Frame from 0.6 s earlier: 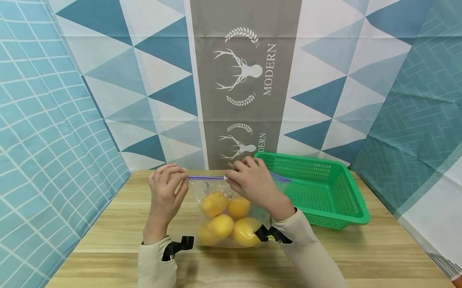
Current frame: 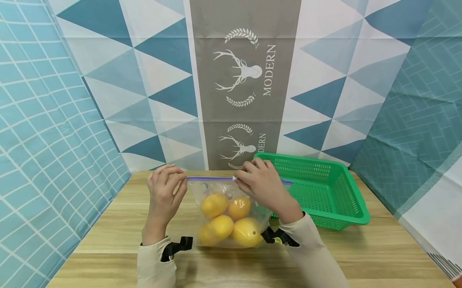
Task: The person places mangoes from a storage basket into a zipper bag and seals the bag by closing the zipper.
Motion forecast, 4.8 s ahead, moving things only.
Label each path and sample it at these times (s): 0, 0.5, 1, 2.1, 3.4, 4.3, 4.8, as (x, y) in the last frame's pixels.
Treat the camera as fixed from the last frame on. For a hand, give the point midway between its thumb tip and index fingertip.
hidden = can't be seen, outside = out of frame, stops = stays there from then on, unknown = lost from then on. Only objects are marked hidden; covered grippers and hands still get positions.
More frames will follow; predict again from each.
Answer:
right hand: (231, 181) (237, 180) (244, 180) (262, 183) (276, 185) (281, 186) (279, 187)

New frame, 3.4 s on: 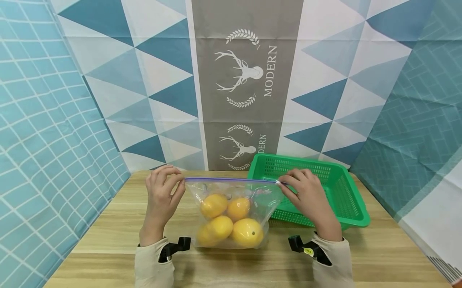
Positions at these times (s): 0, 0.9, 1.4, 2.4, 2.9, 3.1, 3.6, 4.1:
clear zipper bag of mangoes: (232, 214) (234, 213) (234, 213) (233, 214) (233, 213) (233, 212) (216, 214) (213, 211)
left hand: (178, 181) (179, 181) (181, 182) (195, 197) (195, 193) (195, 190) (175, 188) (173, 182)
right hand: (276, 186) (281, 187) (279, 188) (271, 197) (263, 195) (260, 192) (245, 192) (242, 184)

